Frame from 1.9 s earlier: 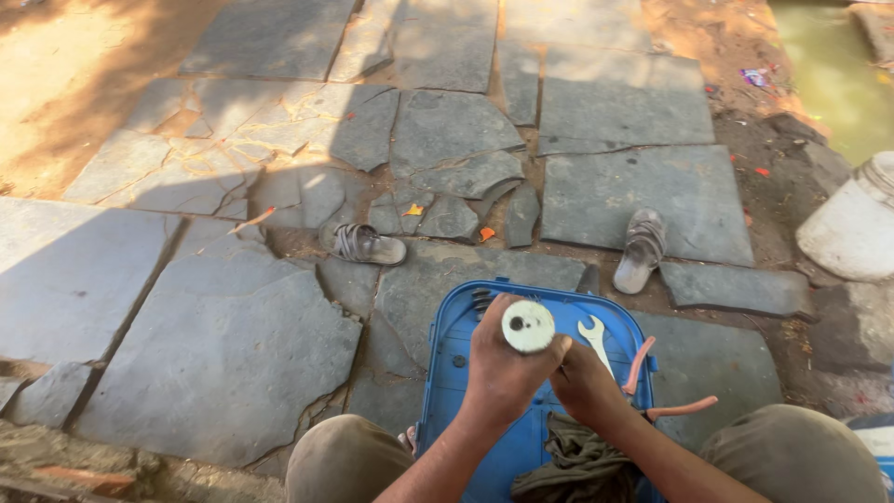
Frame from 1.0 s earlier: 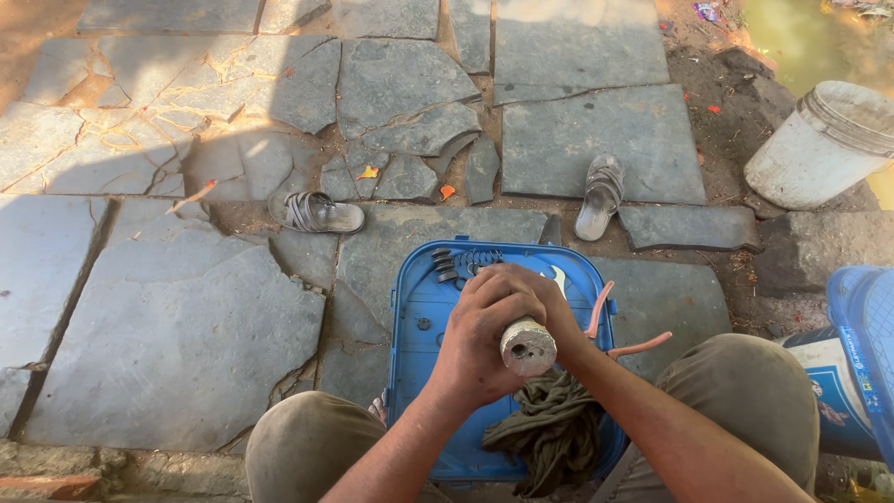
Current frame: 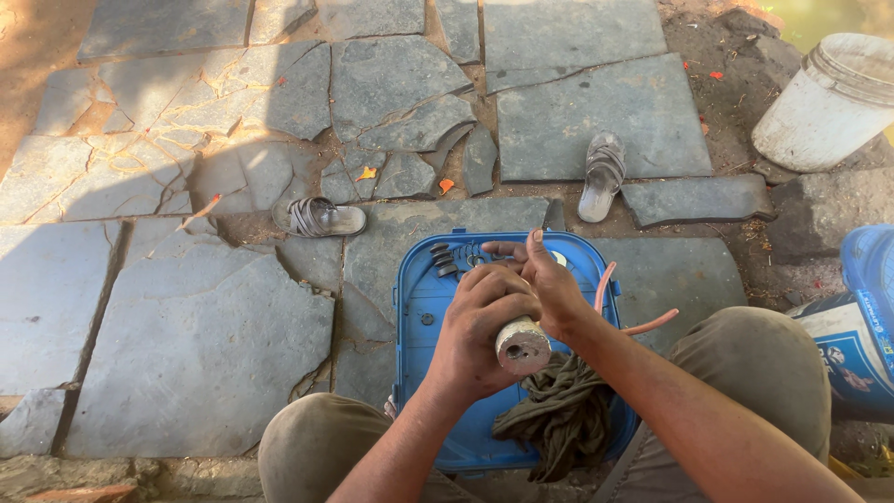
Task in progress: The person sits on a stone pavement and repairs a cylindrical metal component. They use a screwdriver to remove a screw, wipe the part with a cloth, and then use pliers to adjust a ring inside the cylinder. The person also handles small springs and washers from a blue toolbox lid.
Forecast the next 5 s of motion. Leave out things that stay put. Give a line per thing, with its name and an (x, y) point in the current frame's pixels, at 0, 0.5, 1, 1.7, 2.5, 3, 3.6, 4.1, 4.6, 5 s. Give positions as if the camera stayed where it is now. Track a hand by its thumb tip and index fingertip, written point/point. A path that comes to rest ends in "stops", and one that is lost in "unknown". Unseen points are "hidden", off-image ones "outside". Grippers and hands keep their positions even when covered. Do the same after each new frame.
metal cylinder body: (520, 337) (516, 335) (514, 334) (421, 260) (410, 259) (412, 262) (401, 259) (387, 263) (406, 284) (390, 286)
green-handled screwdriver: hidden hidden hidden (483, 280) (483, 272) (482, 273) (496, 317) (498, 308) (502, 315) (502, 315)
left hand: (545, 344)/(535, 311) (539, 338)/(532, 310) (539, 338)/(532, 312) (413, 236)/(410, 232) (384, 235)/(388, 230) (388, 239)/(393, 236) (371, 238)/(382, 236) (357, 245)/(370, 244) (384, 273)/(397, 267) (426, 384)/(429, 386)
right hand: (541, 229)/(486, 250) (548, 227)/(490, 246) (553, 224)/(493, 244) (533, 233)/(490, 260) (544, 228)/(496, 252) (538, 239)/(501, 254) (502, 324)/(500, 301) (501, 319)/(502, 300) (517, 213)/(524, 207) (501, 235)/(496, 237)

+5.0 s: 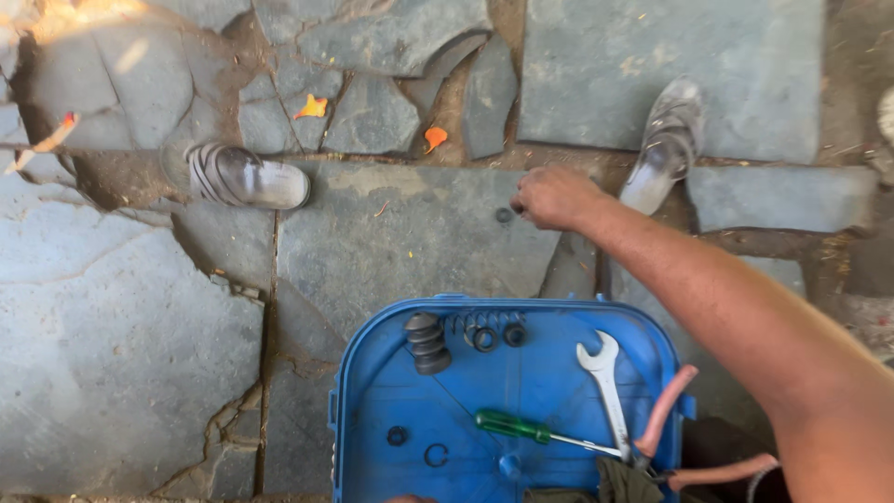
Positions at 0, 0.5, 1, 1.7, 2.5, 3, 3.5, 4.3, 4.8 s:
green-handled screwdriver: (542, 435) (542, 435) (542, 435) (542, 435) (542, 435) (542, 435) (542, 435) (553, 449) (561, 459)
black rubber seal ring: (503, 215) (520, 209) (550, 197) (486, 260) (427, 318) stops
left hand: (409, 471)/(412, 458) outside outside outside outside outside unknown
right hand: (529, 213)/(520, 211) (524, 216)/(515, 194) (542, 192)/(535, 184) (459, 444)/(470, 426) outside outside outside outside (570, 501)/(578, 472)

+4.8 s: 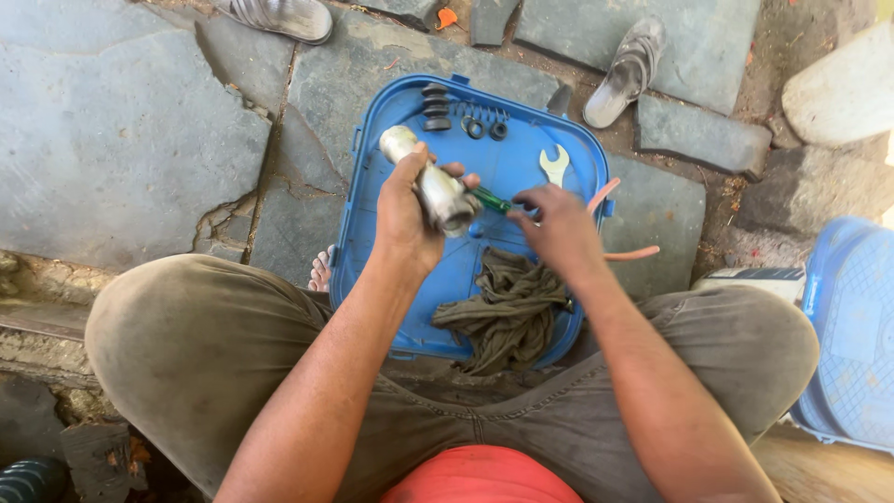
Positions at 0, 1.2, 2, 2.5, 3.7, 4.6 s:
metal cylinder body: (429, 182) (432, 191) (455, 203) (455, 207) (414, 186) (445, 209)
green-handled screwdriver: (506, 208) (575, 293) (612, 259) (574, 262) (467, 208) (467, 208)
dark olive cloth rag: (506, 309) (506, 309) (506, 309) (506, 309) (502, 318) (482, 316)
left hand: (416, 147)/(432, 159) (414, 162)/(436, 172) (452, 179)/(462, 195) (452, 182)/(462, 197) (396, 159)/(421, 167) (437, 185)/(447, 193)
right hand: (510, 212)/(518, 196) (537, 316)/(579, 270) (578, 257)/(597, 227) (525, 267)/(548, 236) (450, 331)/(444, 306) (518, 275)/(512, 262)

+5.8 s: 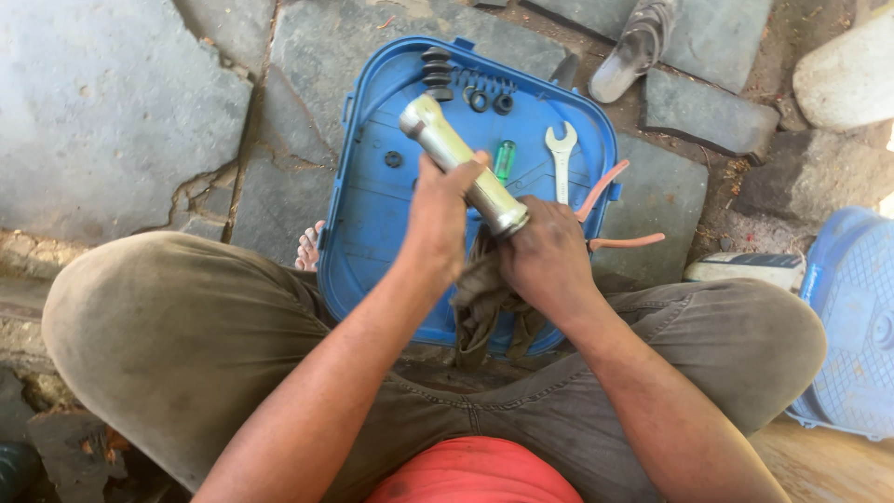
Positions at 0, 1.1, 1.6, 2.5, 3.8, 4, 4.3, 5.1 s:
metal cylinder body: (464, 165) (451, 167) (462, 207) (466, 201) (465, 179) (453, 179) (470, 192) (446, 192)
dark olive cloth rag: (489, 291) (470, 281) (460, 307) (461, 313) (465, 293) (462, 297) (465, 307) (455, 307)
left hand: (476, 150)/(460, 139) (305, 92)/(410, 75) (416, 76)/(450, 139) (410, 70)/(443, 122) (378, 86)/(427, 98) (387, 95)/(421, 107) (399, 85)/(454, 112) (377, 94)/(424, 116)
right hand: (505, 236)/(509, 226) (500, 226)/(501, 205) (479, 289)/(469, 264) (479, 287)/(469, 263) (490, 243)/(487, 230) (475, 245)/(479, 236) (471, 288)/(458, 264) (454, 276)/(461, 265)

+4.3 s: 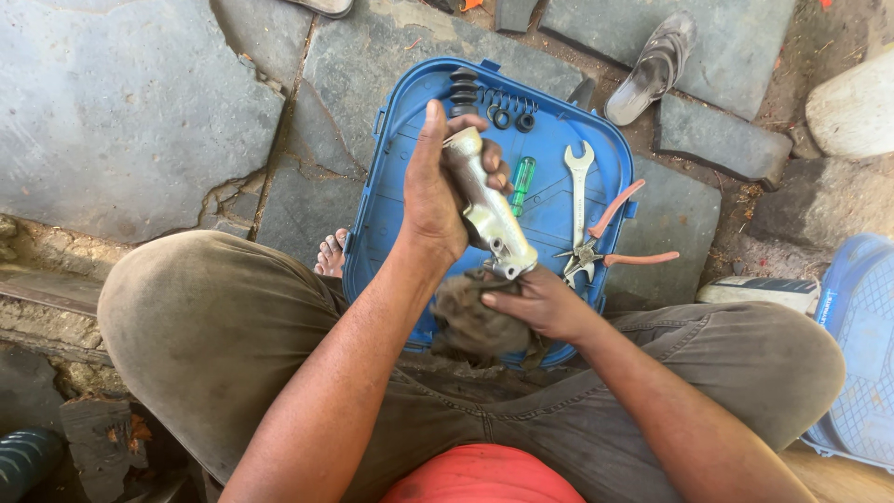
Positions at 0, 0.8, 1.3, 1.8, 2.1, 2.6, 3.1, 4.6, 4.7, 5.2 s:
metal cylinder body: (489, 204) (466, 205) (497, 207) (470, 194) (480, 208) (504, 241) (498, 234) (502, 203) (491, 204) (494, 223)
dark olive cloth rag: (481, 316) (470, 317) (490, 325) (470, 319) (487, 322) (504, 377) (477, 337) (481, 312) (482, 308) (490, 361)
left hand: (427, 107)/(475, 131) (406, 115)/(447, 135) (434, 105)/(484, 142) (398, 119)/(443, 129) (415, 106)/(467, 135) (489, 130)/(498, 207) (471, 123)/(490, 181) (444, 126)/(463, 126) (436, 123)/(456, 129) (445, 105)/(472, 158)
right hand: (486, 298)/(475, 274) (469, 287)/(476, 276) (498, 296)/(490, 285) (478, 268)/(477, 264) (492, 295)/(472, 277) (538, 353)/(495, 329) (497, 341)/(491, 308) (513, 278)/(514, 271) (513, 275)/(517, 257) (511, 328)/(488, 316)

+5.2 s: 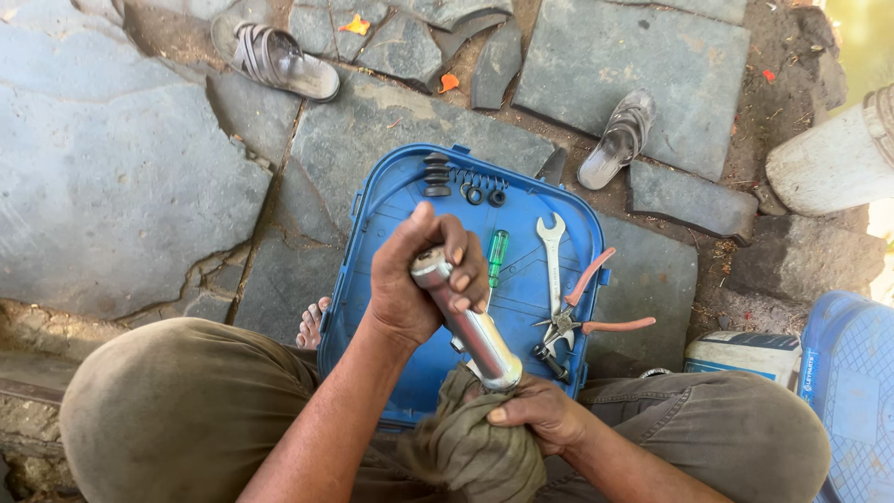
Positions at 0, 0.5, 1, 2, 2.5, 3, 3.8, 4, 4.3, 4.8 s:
metal cylinder body: (468, 319) (458, 278) (466, 306) (487, 312) (467, 277) (385, 223) (432, 245) (478, 269) (520, 252) (506, 313)
dark olive cloth rag: (475, 444) (462, 388) (487, 419) (478, 413) (484, 386) (486, 368) (496, 350) (504, 363) stops
left hand: (416, 204)/(445, 252) (398, 208)/(426, 210) (402, 194)/(444, 251) (448, 213)/(485, 254) (444, 230)/(445, 231) (348, 177)/(371, 182) (392, 188)/(426, 199) (462, 220)/(472, 214) (482, 213)/(474, 195) (496, 300)/(456, 278)
right hand: (497, 409)/(473, 393) (477, 344)/(482, 340) (502, 380)/(477, 369) (504, 387)/(475, 341) (489, 331)/(496, 317) (516, 341)/(492, 293) (538, 283)/(542, 285) (518, 308)/(498, 285) (552, 287)/(550, 252) (522, 358)/(526, 334)

